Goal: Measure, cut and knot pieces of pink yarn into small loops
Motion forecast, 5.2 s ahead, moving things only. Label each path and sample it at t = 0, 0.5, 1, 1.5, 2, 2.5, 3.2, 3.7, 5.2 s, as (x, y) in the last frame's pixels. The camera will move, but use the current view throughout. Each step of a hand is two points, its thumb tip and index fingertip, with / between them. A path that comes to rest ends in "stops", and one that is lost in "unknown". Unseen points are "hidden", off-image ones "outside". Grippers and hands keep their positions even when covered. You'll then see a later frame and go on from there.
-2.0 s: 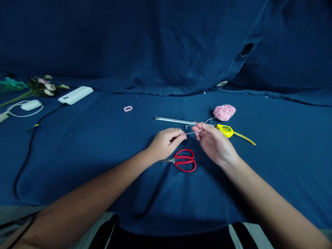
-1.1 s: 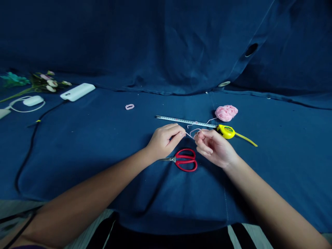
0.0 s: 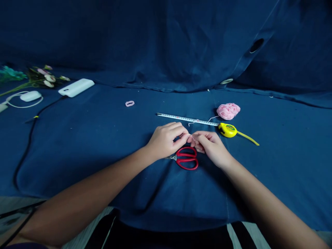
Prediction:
cut strand of pink yarn: (190, 137) (192, 136) (195, 131) (197, 128) (198, 133) (195, 132) (188, 135) (188, 136) (194, 130)
left hand: (188, 134)/(186, 140) (193, 145)/(190, 146) (187, 131)/(187, 136) (187, 131)/(187, 136) (191, 138)/(188, 143) (193, 137)/(194, 141) (183, 140)/(180, 146) (185, 139)/(181, 143) (188, 134)/(192, 130)
right hand: (193, 136)/(190, 144) (191, 135)/(193, 145) (197, 131)/(197, 139) (201, 129)/(202, 133) (199, 127)/(192, 127) (195, 131)/(188, 129) (190, 140)/(184, 142) (189, 141)/(184, 144) (193, 133)/(189, 130)

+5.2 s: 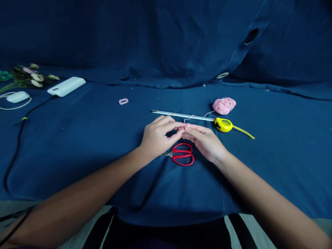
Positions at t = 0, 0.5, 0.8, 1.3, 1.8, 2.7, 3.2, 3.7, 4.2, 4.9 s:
cut strand of pink yarn: (188, 126) (186, 127) (188, 125) (185, 127) (188, 127) (189, 125) (185, 131) (183, 133) (190, 124) (190, 123)
left hand: (182, 130)/(186, 126) (180, 127)/(180, 129) (181, 128)/(181, 130) (182, 126)/(182, 128) (185, 133)/(185, 134) (183, 133)/(185, 133) (182, 131)/(185, 130) (181, 130)/(181, 131) (184, 132)/(177, 136) (186, 131)/(184, 139)
right hand: (187, 129)/(183, 126) (186, 129)/(183, 126) (189, 126)/(185, 124) (185, 131)/(179, 130) (187, 128)/(182, 126) (189, 126)/(184, 124) (185, 133)/(178, 131) (184, 135)/(178, 133) (189, 126)/(186, 122) (189, 127)/(185, 121)

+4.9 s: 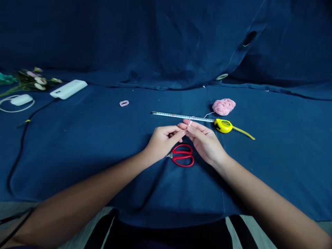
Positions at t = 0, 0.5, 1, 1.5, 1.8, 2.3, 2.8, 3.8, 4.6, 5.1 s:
cut strand of pink yarn: (189, 124) (186, 129) (185, 129) (183, 132) (183, 134) (189, 126) (189, 126) (199, 129) (184, 132) (184, 118)
left hand: (185, 132)/(184, 140) (181, 130)/(180, 127) (182, 132)/(182, 133) (179, 134)/(179, 136) (180, 133)/(179, 136) (187, 135)/(187, 136) (186, 135)/(186, 138) (181, 130)/(180, 136) (184, 133)/(184, 129) (175, 123)/(176, 131)
right hand: (189, 128)/(184, 122) (185, 132)/(181, 126) (184, 134)/(179, 127) (183, 137)/(176, 134) (183, 138)/(177, 140) (188, 128)/(184, 124) (189, 128)/(184, 125) (204, 120)/(208, 134) (198, 122)/(181, 117) (200, 118)/(189, 114)

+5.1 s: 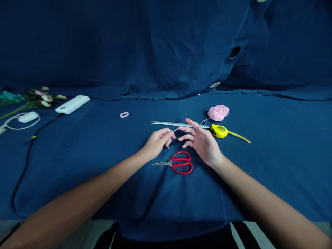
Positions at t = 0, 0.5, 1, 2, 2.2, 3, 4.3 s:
cut strand of pink yarn: (181, 127) (175, 126) (161, 134) (166, 134) (170, 140) stops
left hand: (173, 132)/(174, 140) (152, 124)/(149, 130) (155, 123)/(159, 126) (153, 122)/(176, 127) (154, 125)/(179, 134) (162, 133)/(169, 130) (160, 130)/(164, 132)
right hand: (196, 127)/(186, 123) (201, 122)/(195, 128) (185, 136)/(182, 139) (177, 146)/(175, 147) (175, 153)/(170, 149) (185, 135)/(191, 147) (184, 137)/(189, 149)

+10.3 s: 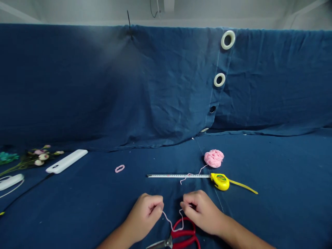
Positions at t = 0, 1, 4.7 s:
cut strand of pink yarn: (173, 229) (177, 189) (174, 186)
left hand: (162, 203)/(152, 214) (157, 188)/(158, 179) unknown
right hand: (184, 205)/(194, 213) (198, 175)/(201, 187) (192, 180)/(199, 194)

